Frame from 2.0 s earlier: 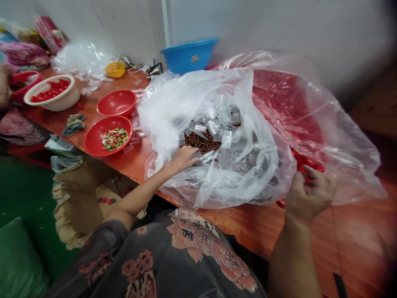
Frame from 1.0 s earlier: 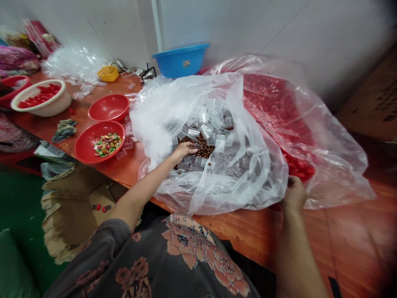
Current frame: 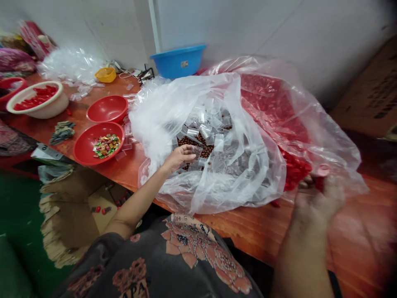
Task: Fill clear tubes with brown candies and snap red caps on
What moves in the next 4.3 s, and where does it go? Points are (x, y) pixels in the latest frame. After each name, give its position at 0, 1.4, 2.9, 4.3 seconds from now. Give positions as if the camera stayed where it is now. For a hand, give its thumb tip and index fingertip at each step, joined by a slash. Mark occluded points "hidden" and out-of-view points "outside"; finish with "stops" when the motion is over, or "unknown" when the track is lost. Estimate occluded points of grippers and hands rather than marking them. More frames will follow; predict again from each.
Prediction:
clear plastic tube: (195, 152) (205, 172) (205, 184) (135, 157)
red cap: hidden (213, 169) (206, 175) (139, 154)
left hand: (198, 156)/(197, 149) (213, 177)/(217, 168) (205, 164)/(213, 165) (141, 155)/(140, 152)

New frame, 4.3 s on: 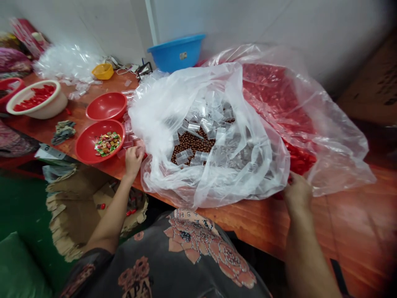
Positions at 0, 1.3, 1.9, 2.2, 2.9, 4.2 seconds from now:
clear plastic tube: hidden hidden (195, 144) (194, 145) (209, 159) (204, 168)
red cap: hidden hidden hidden (296, 170) (234, 157) (210, 160)
right hand: (282, 175)/(282, 173) (281, 170)/(280, 169) (283, 172)/(284, 167) (294, 172)/(298, 166) (242, 160)/(238, 155) (205, 177)/(213, 157)

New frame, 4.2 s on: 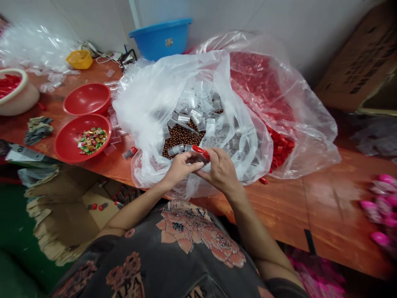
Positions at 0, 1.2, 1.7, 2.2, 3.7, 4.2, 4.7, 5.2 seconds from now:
clear plastic tube: (195, 160) (189, 173) (125, 153) (127, 160) stops
red cap: (200, 151) (189, 164) (132, 151) hidden hidden hidden hidden hidden
clear plastic tubes: hidden hidden hidden hidden (172, 150) (180, 142) (183, 140) (185, 145)
left hand: (204, 163)/(203, 156) (189, 154)/(195, 152) (126, 144)/(128, 148) (163, 149)/(166, 145) (175, 154)/(174, 146) (184, 148)/(184, 142) (186, 143)/(183, 137) (189, 151)/(189, 143)
right hand: (196, 169)/(203, 148) (184, 178)/(187, 159) (253, 159)/(276, 144) (264, 151)/(264, 144) (284, 159)/(293, 152) (265, 159)/(265, 160) (282, 156)/(282, 152) (244, 146)/(246, 139)

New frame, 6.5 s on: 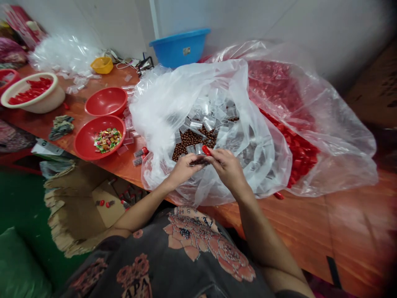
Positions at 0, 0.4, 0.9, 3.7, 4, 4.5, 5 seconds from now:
red caps: (207, 151) (199, 150) (196, 156) hidden hidden hidden hidden
clear plastic tubes: hidden hidden hidden (181, 152) (185, 140) (188, 138) (194, 148)
left hand: (204, 166)/(208, 158) (202, 163)/(202, 155) (189, 147)/(203, 157) (181, 156)/(182, 146) (189, 145)/(187, 139) (191, 141)/(189, 135) (196, 150)/(195, 143)
right hand: (206, 157)/(202, 150) (197, 167)/(204, 144) (197, 172)/(198, 154) (277, 160)/(281, 157) (284, 161)/(288, 154) (286, 164)/(291, 160) (326, 160)/(335, 163)

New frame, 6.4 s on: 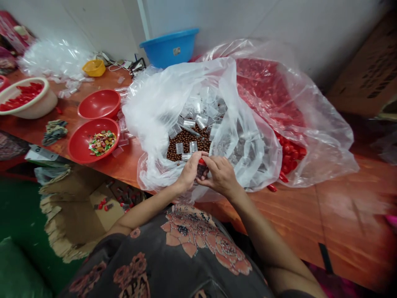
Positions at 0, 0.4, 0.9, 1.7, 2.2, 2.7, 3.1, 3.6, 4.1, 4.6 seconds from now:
clear plastic tubes: (202, 171) (198, 170) (198, 171) (149, 175) hidden hidden hidden hidden hidden hidden
red caps: (202, 161) (206, 160) (200, 161) (154, 169) hidden hidden hidden hidden hidden hidden
clear plastic tubes: hidden hidden hidden hidden hidden (178, 151) (184, 142) (185, 143) (195, 152) (193, 157)
red caps: hidden hidden hidden hidden hidden hidden hidden (323, 155) (215, 149) (199, 150)
left hand: (201, 152)/(209, 154) (197, 151)/(208, 153) (197, 151)/(204, 167) (154, 164)/(159, 167) (170, 153)/(170, 156) (183, 151)/(180, 151) (191, 143)/(187, 141) (188, 146)/(187, 138) (198, 159)/(201, 148) (200, 163)/(203, 154)
right hand: (196, 176)/(198, 158) (212, 160)/(214, 155) (192, 179)/(196, 154) (209, 171)/(220, 146) unknown

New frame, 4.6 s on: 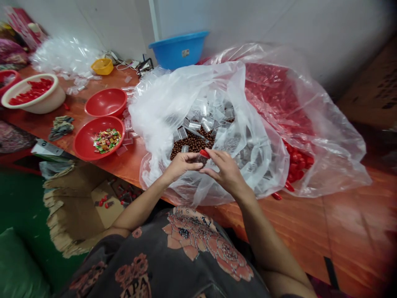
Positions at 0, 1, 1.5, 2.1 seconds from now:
clear plastic tubes: (198, 160) (182, 159) (189, 163) (191, 166)
red caps: (205, 153) (189, 153) (191, 158) (199, 159)
left hand: (205, 166)/(208, 157) (175, 140)/(188, 150) (184, 144)/(194, 159) (193, 150)/(196, 150)
right hand: (203, 168)/(204, 148) (205, 151)/(202, 151) (194, 153)/(189, 149) (201, 163)/(203, 159)

